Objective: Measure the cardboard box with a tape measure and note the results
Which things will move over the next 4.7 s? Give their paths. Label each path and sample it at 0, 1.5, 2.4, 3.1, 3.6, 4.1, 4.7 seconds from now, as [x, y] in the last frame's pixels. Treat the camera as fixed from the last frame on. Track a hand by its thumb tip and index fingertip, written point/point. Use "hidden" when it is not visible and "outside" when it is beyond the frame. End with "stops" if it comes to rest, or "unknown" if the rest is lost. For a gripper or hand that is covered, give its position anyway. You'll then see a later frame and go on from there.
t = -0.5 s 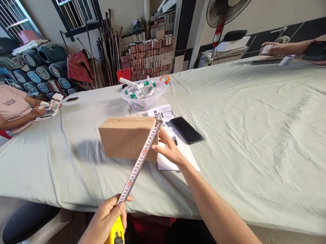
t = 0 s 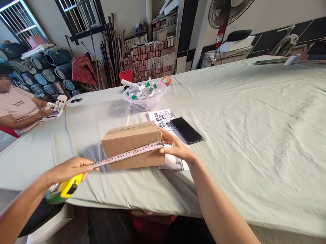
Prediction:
brown cardboard box: [133, 145] [164, 112] [143, 124] [120, 130] stops
yellow and green tape measure: [65, 188] [127, 215] [125, 214] [134, 205] [147, 172] stops
ballpoint pen: [181, 164] [181, 164] [181, 164] [181, 164] [173, 157] [177, 150] [178, 148]
left hand: [97, 169]/[96, 174] [134, 180]/[138, 185] [133, 177]/[137, 182] [141, 169]/[145, 175] [156, 151]/[161, 152] [154, 149]/[158, 152] [154, 149]/[156, 154]
right hand: [158, 150]/[154, 126] [182, 122]/[179, 119] [163, 131]/[169, 120] [177, 138]/[169, 133] [180, 143]/[177, 146] [161, 145]/[162, 147] [161, 145]/[162, 148]

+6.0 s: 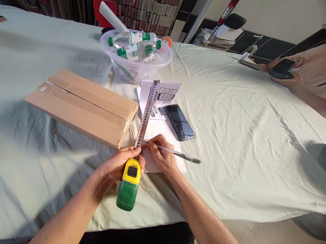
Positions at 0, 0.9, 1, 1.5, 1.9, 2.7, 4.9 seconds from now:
brown cardboard box: [85, 107] [85, 107] [85, 107] [85, 107] [85, 107] [85, 107] [93, 120]
ballpoint pen: [173, 152] [175, 153] [174, 153] [179, 154] [176, 152] [171, 154] [190, 165]
left hand: [141, 148]/[143, 156] [142, 148]/[141, 154] [143, 148]/[139, 155] [142, 149]/[143, 152] [142, 149]/[140, 154] [143, 150]/[148, 149] unknown
right hand: [152, 142]/[152, 146] [155, 142]/[153, 146] [155, 143]/[154, 146] [156, 142]/[156, 146] [155, 142]/[154, 145] [159, 137]/[154, 134] [123, 151]/[146, 120]

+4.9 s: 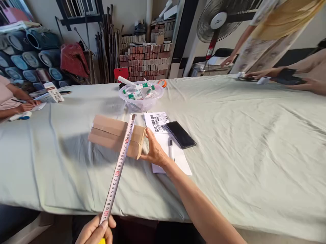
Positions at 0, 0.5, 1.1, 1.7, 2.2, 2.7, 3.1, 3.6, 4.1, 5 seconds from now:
brown cardboard box: [117, 136] [119, 132] [120, 142] [128, 146] [131, 147] [126, 137] [133, 127] [138, 123] [112, 135] [112, 128]
yellow and green tape measure: hidden hidden outside [23, 197] [39, 174] [83, 223] [111, 237] [112, 238] [114, 231] [139, 179]
right hand: [137, 155]/[146, 129] [138, 154]/[149, 127] [143, 152]/[146, 124] [156, 154]/[150, 127] [155, 153]/[151, 127] [150, 141]/[154, 124] [156, 135]/[158, 122] [160, 132]/[165, 120] [139, 147]/[141, 132] [169, 146]/[167, 144]

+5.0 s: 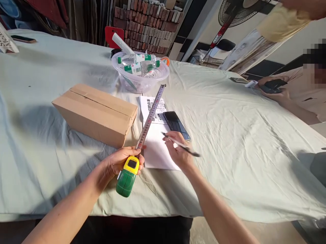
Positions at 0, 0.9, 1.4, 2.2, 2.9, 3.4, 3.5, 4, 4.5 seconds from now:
ballpoint pen: [181, 145] [171, 149] [172, 149] [172, 149] [173, 150] [176, 150] [175, 150] [175, 150] [166, 150]
right hand: [166, 139]/[164, 136] [154, 142]/[152, 145] [155, 142]/[153, 146] [155, 143]/[153, 146] [157, 143]/[154, 146] [158, 142]/[156, 147] [157, 142]/[156, 147] [157, 143]/[155, 147] [162, 142]/[156, 136]

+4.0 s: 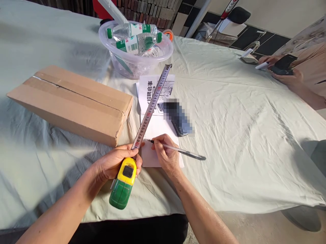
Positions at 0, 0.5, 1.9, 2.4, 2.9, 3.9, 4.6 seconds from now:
brown cardboard box: [74, 104] [74, 104] [72, 126] [83, 120] [83, 118] [102, 137] [105, 119]
yellow and green tape measure: [123, 183] [123, 185] hidden hidden hidden outside outside
ballpoint pen: [177, 150] [167, 148] [164, 151] stops
left hand: [140, 151]/[143, 150] [141, 153]/[148, 153] unknown
right hand: [157, 140]/[154, 145] [161, 138]/[155, 130] [108, 150]/[130, 111] [115, 143]/[137, 115] [116, 148]/[135, 108] [138, 156]/[138, 108] [139, 136]/[141, 104]

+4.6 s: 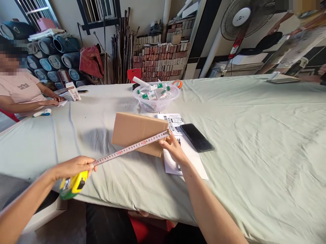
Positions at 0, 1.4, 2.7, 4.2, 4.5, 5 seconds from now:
brown cardboard box: [140, 134] [131, 127] [131, 124] stops
yellow and green tape measure: [73, 184] [122, 226] [151, 180] stops
ballpoint pen: [179, 144] [179, 144] [184, 148] stops
left hand: [97, 166]/[96, 172] [130, 197]/[132, 203] [162, 160]/[166, 161] stops
right hand: [160, 141]/[161, 125] [144, 147]/[157, 124] [172, 153]/[172, 154] [172, 155]/[173, 157] stops

